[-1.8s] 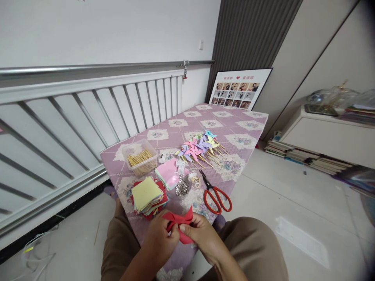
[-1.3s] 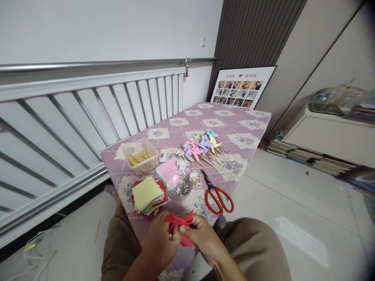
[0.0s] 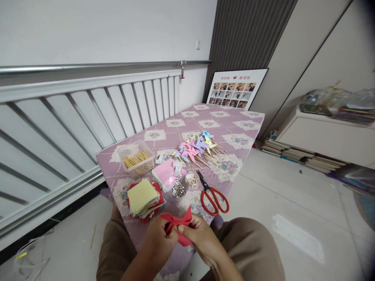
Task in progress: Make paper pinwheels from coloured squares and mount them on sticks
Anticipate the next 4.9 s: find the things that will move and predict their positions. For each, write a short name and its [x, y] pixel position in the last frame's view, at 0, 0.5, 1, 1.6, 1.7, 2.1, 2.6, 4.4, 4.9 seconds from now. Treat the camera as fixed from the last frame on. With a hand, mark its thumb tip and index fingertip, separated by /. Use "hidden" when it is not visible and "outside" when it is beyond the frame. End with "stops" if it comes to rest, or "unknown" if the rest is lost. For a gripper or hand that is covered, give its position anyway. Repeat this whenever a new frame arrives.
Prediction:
red paper pinwheel: [178, 225] [176, 222] [171, 221] [161, 225] [160, 225] [155, 219] [162, 222] hidden hidden
left hand: [171, 228]/[176, 227] [171, 225]/[174, 227] [167, 226]/[173, 224] [158, 231]/[162, 225] [158, 231]/[163, 225] [154, 217]/[156, 217] [159, 218]/[160, 216] unknown
right hand: [176, 227]/[173, 222] [173, 222]/[172, 218] [167, 222]/[166, 219] [153, 227]/[153, 225] [153, 227]/[153, 225] [172, 207]/[173, 214] [171, 210]/[173, 216] [134, 157]/[136, 155] [130, 148]/[132, 146]

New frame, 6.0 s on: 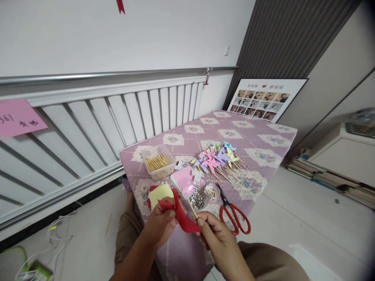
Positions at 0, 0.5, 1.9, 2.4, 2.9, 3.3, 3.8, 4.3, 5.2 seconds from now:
red paper pinwheel: [178, 212] [176, 215] [173, 218] [171, 218] [170, 217] [177, 214] [185, 202] stops
wooden stick: [195, 213] [187, 217] [184, 219] [182, 219] [182, 220] [191, 223] [190, 218] stops
left hand: [174, 212]/[173, 210] [175, 215]/[175, 214] [173, 214]/[174, 217] [170, 214]/[171, 216] [172, 212]/[171, 215] [173, 210]/[173, 212] [182, 201]/[179, 194] [184, 200]/[182, 193] [186, 200]/[183, 199]
right hand: [197, 217]/[193, 226] [193, 224]/[192, 235] [190, 227]/[191, 238] [188, 228]/[188, 238] [189, 227]/[187, 235] [192, 226]/[188, 230] [191, 218]/[189, 226] [192, 217]/[191, 227] [192, 217]/[193, 227]

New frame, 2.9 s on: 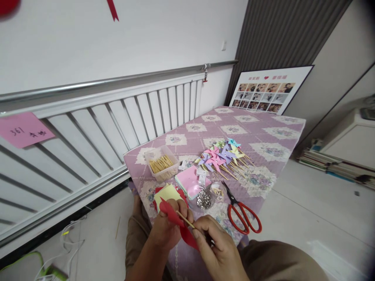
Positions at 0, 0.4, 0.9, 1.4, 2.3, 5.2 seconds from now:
red paper pinwheel: [175, 219] [182, 216] [190, 203] [191, 203] [192, 202] [238, 150]
wooden stick: [187, 222] [196, 225] [196, 220] [197, 219] [198, 220] hidden
left hand: [176, 215]/[175, 217] [178, 213]/[178, 214] [186, 203]/[183, 195] [189, 202]/[186, 194] [190, 201]/[188, 200] unknown
right hand: [195, 229]/[193, 237] [198, 228]/[194, 233] [197, 219]/[195, 228] [197, 219]/[198, 228] [198, 218]/[200, 229] [268, 172]/[265, 175]

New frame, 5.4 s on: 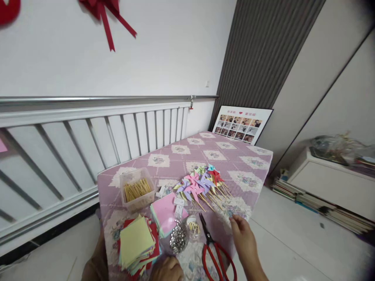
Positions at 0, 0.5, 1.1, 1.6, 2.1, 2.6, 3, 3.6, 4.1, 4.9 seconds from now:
yellow paper square: [136, 240] [136, 240] [136, 240] [136, 240] [136, 240] [136, 240] [136, 240] [135, 232] [133, 227] [121, 221]
left hand: [185, 272]/[186, 272] [175, 279]/outside [150, 251]/[156, 248] [137, 191]/[140, 191] [132, 250]/[135, 240] [133, 251]/[135, 243] [133, 249]/[135, 241] [133, 250]/[135, 242] [127, 238]/[132, 240] [114, 224]/[118, 218]
right hand: [231, 217]/[231, 216] [186, 254]/[184, 258] [181, 255]/[179, 256] [179, 252]/[178, 254] [177, 253]/[176, 255] stops

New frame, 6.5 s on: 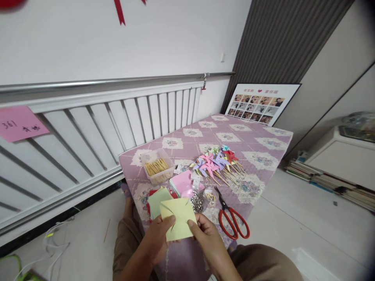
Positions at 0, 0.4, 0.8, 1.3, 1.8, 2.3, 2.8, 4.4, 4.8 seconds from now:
yellow paper square: [178, 218] [188, 217] [191, 209] [186, 202] [186, 197] [186, 200] [188, 203] [188, 206] [185, 194]
right hand: [189, 219]/[190, 228] [197, 216]/[197, 223] [200, 213]/[199, 215] [203, 212]/[201, 212] [199, 221]/[197, 212] [193, 222]/[192, 213] [195, 219]/[192, 216] [190, 208]/[189, 206] [213, 209]/[213, 208]

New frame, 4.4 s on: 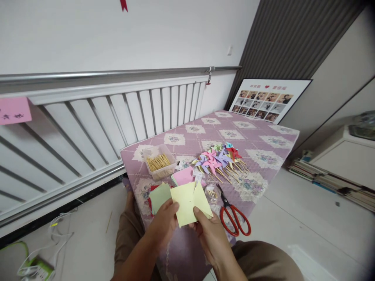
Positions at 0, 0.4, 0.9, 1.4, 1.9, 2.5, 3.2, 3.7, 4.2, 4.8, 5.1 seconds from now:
yellow paper square: [190, 203] [188, 190] [194, 203] [194, 203] [195, 203] [195, 203] [195, 209] [198, 208] [194, 206] [192, 203] [186, 200]
left hand: [180, 201]/[187, 196] [182, 185]/[186, 181] [189, 197]/[194, 194] [195, 205]/[197, 199] [196, 207]/[197, 213] [196, 211]/[198, 209] [188, 211]/[192, 213] [191, 211]/[196, 210] [196, 212]/[196, 206] [192, 207]/[194, 209] [187, 201]/[190, 203]
right hand: [193, 205]/[192, 203] [216, 206]/[217, 205] [202, 221]/[196, 209] [200, 224]/[197, 216] [200, 213]/[201, 223] [201, 214]/[201, 224] [198, 211]/[194, 204] [194, 209]/[192, 205] [194, 205]/[192, 201] [193, 204]/[192, 200] [201, 208]/[201, 206]

